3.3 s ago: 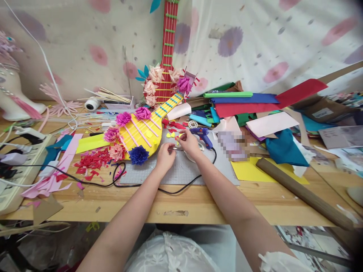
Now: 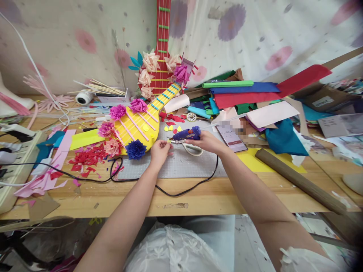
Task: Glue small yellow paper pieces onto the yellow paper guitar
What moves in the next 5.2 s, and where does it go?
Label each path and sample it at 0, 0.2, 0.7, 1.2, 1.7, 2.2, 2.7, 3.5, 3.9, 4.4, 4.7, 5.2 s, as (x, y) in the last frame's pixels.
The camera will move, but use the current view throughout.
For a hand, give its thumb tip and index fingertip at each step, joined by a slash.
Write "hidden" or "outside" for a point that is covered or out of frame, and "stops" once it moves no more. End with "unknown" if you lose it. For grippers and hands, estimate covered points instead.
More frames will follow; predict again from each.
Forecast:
blue hot glue gun: (188, 134) (188, 134) (205, 124) (201, 125) stops
small yellow paper piece: (169, 141) (169, 141) (170, 140) (173, 136) (176, 136) (174, 135) (158, 138) (156, 137) (155, 137) (158, 135) stops
left hand: (172, 141)/(169, 143) (172, 141)/(169, 143) (173, 140)/(169, 143) (174, 138)/(172, 138) (174, 135)/(174, 135) (174, 138)/(171, 133) (128, 129)/(123, 123) (127, 131)/(124, 125) (152, 144)/(145, 122) (158, 138)/(150, 118) (155, 138)/(151, 118) (154, 137)/(152, 118)
right hand: (185, 142)/(185, 138) (185, 142)/(184, 138) (198, 129)/(198, 135) (196, 129)/(201, 129) (179, 135)/(181, 134) (171, 128)/(175, 130) (159, 138)/(160, 138) (156, 138)/(158, 135) (156, 135)/(158, 133) (159, 136)/(159, 132) stops

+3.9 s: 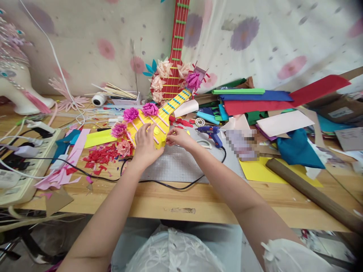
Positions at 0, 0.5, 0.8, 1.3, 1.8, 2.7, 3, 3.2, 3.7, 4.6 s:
left hand: (162, 146)/(156, 125) (168, 140)/(161, 121) (165, 141)/(162, 121) (164, 140)/(164, 121) (160, 141)/(163, 122) (180, 148)/(181, 149) (178, 148)/(179, 149) (178, 147)/(178, 146) (182, 147)/(175, 143) (181, 148)/(175, 142)
right hand: (166, 138)/(168, 136) (169, 139)/(169, 135) (168, 139)/(169, 136) (169, 139)/(169, 135) (168, 139)/(169, 135) (187, 142)/(186, 142) (188, 141)/(186, 142) (188, 138)/(187, 139) (183, 146)/(183, 143) (184, 149)/(183, 144)

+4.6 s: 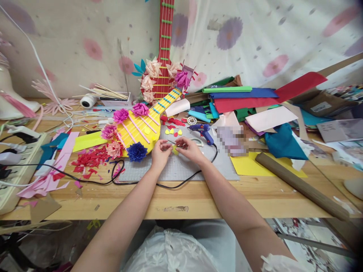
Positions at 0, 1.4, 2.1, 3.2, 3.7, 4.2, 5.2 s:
blue hot glue gun: (202, 131) (202, 131) (202, 131) (202, 131) (198, 136) (194, 142) (192, 142)
left hand: (173, 147)/(167, 142) (171, 144)/(166, 141) (166, 152)/(168, 142) (175, 144)/(168, 143) stops
right hand: (176, 148)/(175, 143) (180, 144)/(180, 138) (176, 155)/(172, 145) (191, 141)/(190, 140) unknown

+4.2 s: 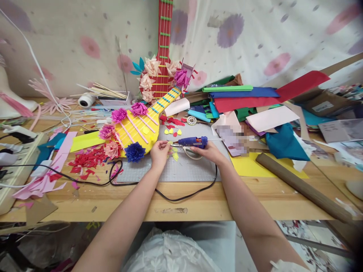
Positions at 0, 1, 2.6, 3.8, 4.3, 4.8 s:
blue hot glue gun: (193, 142) (191, 142) (212, 142) hidden (214, 131) (199, 131)
white-handled scissors: (192, 151) (192, 151) (192, 149) hidden (203, 133) (211, 133)
small yellow paper piece: (170, 143) (170, 143) (170, 145) (206, 141) (193, 134) (139, 121)
left hand: (171, 142)/(167, 143) (171, 143)/(167, 143) (172, 144)/(167, 144) (208, 140)/(203, 140) (195, 134)/(191, 131) (141, 123)/(139, 120)
right hand: (190, 148)/(190, 146) (188, 148)/(186, 144) (205, 150)/(207, 145) unknown

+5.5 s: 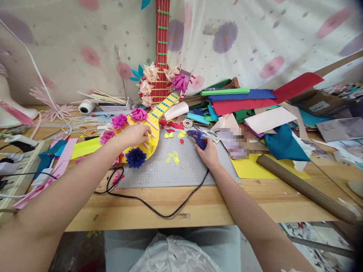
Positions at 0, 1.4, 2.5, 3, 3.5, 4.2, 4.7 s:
small yellow paper piece: (150, 134) (157, 133) (160, 135) (155, 136) stops
left hand: (148, 138)/(152, 136) (161, 136)/(157, 137) (165, 138)/(160, 139) (154, 143)/(156, 132) (151, 147)/(157, 134) stops
right hand: (196, 144)/(202, 140) (196, 144)/(201, 140) (196, 145)/(201, 140) (197, 152)/(202, 151) (159, 147)/(157, 145) (158, 147)/(155, 145) (161, 146)/(157, 141)

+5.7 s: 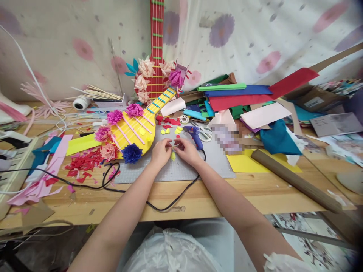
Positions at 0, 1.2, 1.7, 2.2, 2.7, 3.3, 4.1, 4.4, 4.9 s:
blue hot glue gun: (193, 134) (194, 130) (192, 135) (192, 135) (188, 140) (186, 140) (186, 140) (186, 141) (194, 131)
small yellow paper piece: (172, 143) (165, 140) (164, 140) (164, 139) (166, 141) (166, 141) (166, 141) (166, 141) (166, 136)
left hand: (170, 148)/(173, 141) (166, 139)/(164, 140) (164, 138)/(162, 139) (164, 137)/(161, 139) (166, 140)/(164, 141) (165, 141)/(164, 141) (166, 141)/(164, 141) (165, 140)/(164, 141) (166, 137)/(163, 138)
right hand: (175, 148)/(173, 142) (191, 134)/(194, 137) (187, 138)/(190, 144) (188, 139)/(190, 145) (184, 143)/(188, 148) (181, 145)/(183, 145) (182, 145)/(183, 145) (182, 146)/(183, 145) (189, 134)/(193, 137)

